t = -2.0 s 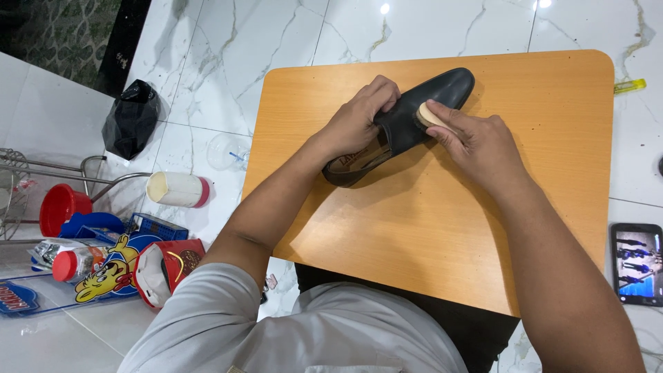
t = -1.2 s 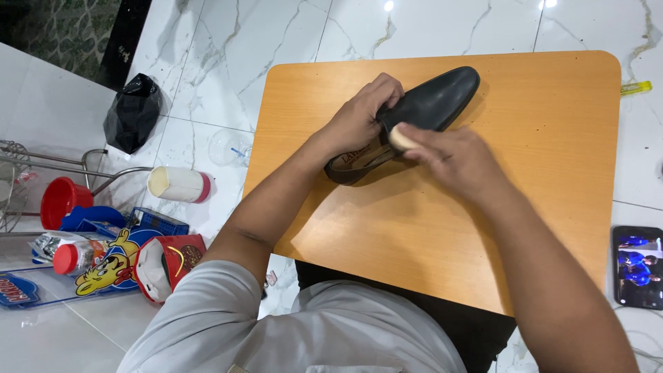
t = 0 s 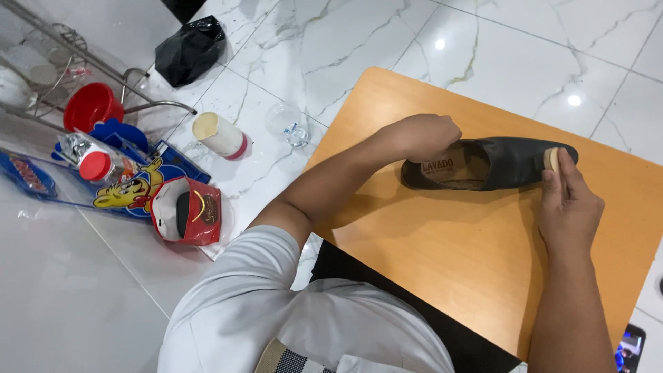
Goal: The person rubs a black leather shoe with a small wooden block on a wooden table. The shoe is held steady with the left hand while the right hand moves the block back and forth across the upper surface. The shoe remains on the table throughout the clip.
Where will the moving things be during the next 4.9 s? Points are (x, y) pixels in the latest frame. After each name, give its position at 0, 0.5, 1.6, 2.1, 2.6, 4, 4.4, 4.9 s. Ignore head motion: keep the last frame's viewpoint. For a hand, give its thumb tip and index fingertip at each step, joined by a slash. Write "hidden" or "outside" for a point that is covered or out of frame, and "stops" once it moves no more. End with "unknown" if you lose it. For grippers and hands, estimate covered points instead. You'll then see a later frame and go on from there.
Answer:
black leather shoe: (489, 164) (519, 166) (541, 160) (531, 160) (524, 171) (529, 170) stops
small wooden shoe brush: (553, 166) (584, 167) (552, 170) (594, 168) (609, 173) (558, 176) (566, 175) (569, 173)
left hand: (434, 145)/(431, 146) (463, 146)/(464, 148) (534, 210)/(556, 130) (513, 183)/(531, 141) (508, 183)/(531, 152) (531, 193)/(529, 151) (534, 195)/(530, 151) (516, 194)/(531, 152)
right hand: (551, 172)/(560, 155) (579, 172)/(602, 153) (535, 175)/(574, 152) (577, 169)/(627, 162) (602, 178)/(633, 162) (556, 173)/(561, 167) (561, 171)/(566, 164) (562, 173)/(576, 165)

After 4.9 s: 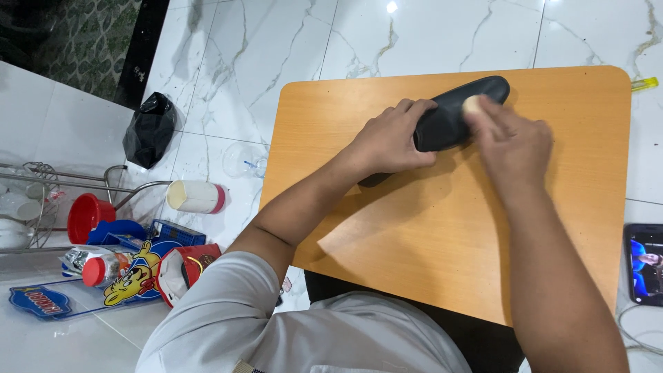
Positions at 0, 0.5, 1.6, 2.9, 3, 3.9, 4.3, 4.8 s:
small wooden shoe brush: (478, 112) (453, 131) (467, 121) stops
left hand: (431, 157)/(434, 107) (439, 159)/(433, 108) (434, 160)/(431, 127) (436, 153)/(416, 146) (435, 153)/(417, 147) (439, 147)/(424, 147) (444, 144)/(426, 148) (445, 136)/(416, 150)
right hand: (470, 115)/(481, 101) (439, 133)/(445, 117) (460, 121)/(462, 108) stops

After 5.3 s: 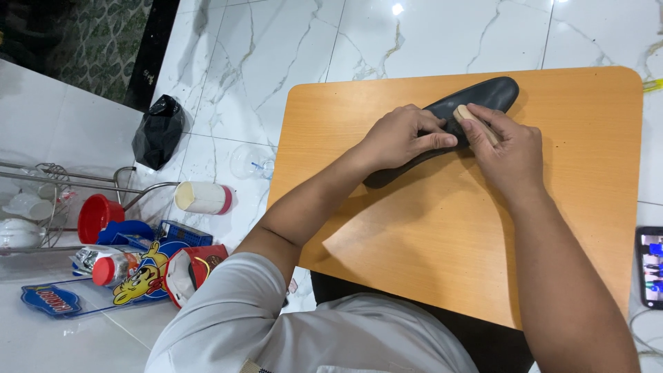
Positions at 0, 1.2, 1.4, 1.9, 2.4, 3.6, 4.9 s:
black leather shoe: (445, 122) (434, 138) (428, 140) stops
small wooden shoe brush: (473, 121) (454, 158) (438, 179) (507, 136) (525, 146) stops
left hand: (457, 139)/(427, 151) (410, 132)/(450, 127) (407, 128)/(441, 120) (339, 132)/(362, 107) (338, 192)/(355, 146) (379, 254)/(437, 316) (456, 241)/(466, 237)
right hand: (464, 121)/(468, 108) (446, 155)/(450, 159) (434, 184)/(432, 164) (498, 139)/(510, 122) (401, 192)/(427, 145) (472, 310)/(390, 311) (465, 222)/(461, 280)

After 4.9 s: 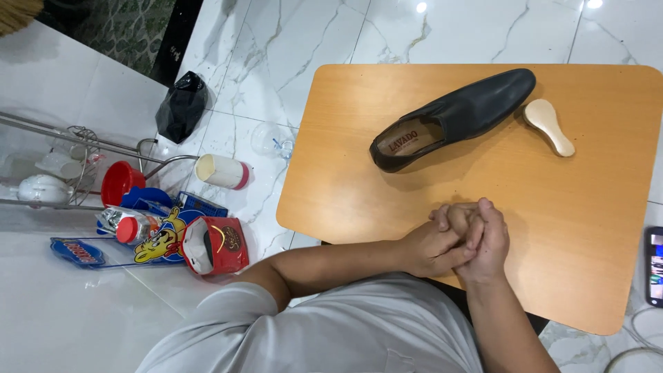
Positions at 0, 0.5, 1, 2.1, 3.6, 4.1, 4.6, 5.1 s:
small wooden shoe brush: (549, 126) (549, 126) (549, 126) (549, 126) (549, 126) (530, 113) (524, 102) (476, 127)
left hand: (471, 217)/(481, 214) (464, 207)/(475, 202) (467, 207)/(482, 197) (470, 229)/(494, 205) (443, 184)/(442, 209) (451, 136)/(489, 98) (442, 119)/(478, 88) (446, 115)/(476, 85)
right hand: (484, 193)/(475, 248) (479, 198)/(451, 228) (488, 206)/(466, 245) (501, 213)/(475, 243) (456, 206)/(443, 195) (518, 125)/(534, 99) (515, 94)/(531, 105) (468, 122)/(482, 131)

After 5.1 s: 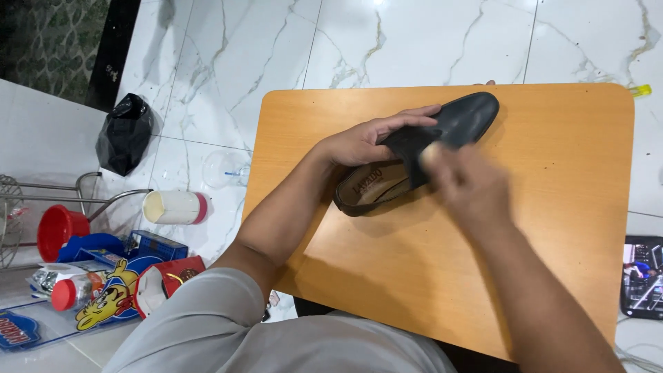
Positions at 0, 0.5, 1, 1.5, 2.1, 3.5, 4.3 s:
black leather shoe: (414, 151) (418, 159) (424, 159) stops
small wooden shoe brush: (439, 163) (455, 152) (475, 139) (464, 153) (470, 147) (490, 131) (452, 140)
left hand: (405, 158)/(434, 122) (409, 159)/(437, 131) (413, 161)/(442, 125) (416, 161)/(444, 128) (416, 159)/(444, 129) (414, 159)/(445, 138) (411, 155)/(411, 145)
right hand: (430, 160)/(446, 166) (446, 154)/(456, 143) (462, 137)/(477, 131) (451, 151)/(459, 141) (460, 145)/(468, 137) (479, 134)/(493, 123) (453, 153)/(454, 141)

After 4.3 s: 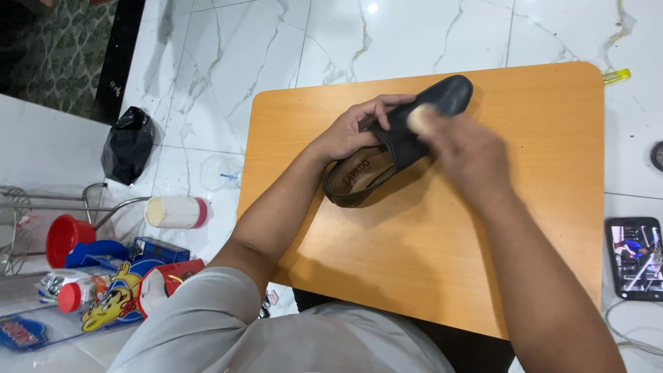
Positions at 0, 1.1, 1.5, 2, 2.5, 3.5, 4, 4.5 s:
small wooden shoe brush: (425, 123) (445, 126) (433, 136) (422, 147) (439, 123) (438, 130) (410, 163) (434, 136)
right hand: (427, 136)/(428, 125) (433, 131)/(437, 115) (425, 140)/(423, 137) (417, 154)/(415, 138) (434, 133)/(432, 119) (429, 138)/(432, 120) (395, 176)/(395, 154) (421, 145)/(423, 127)

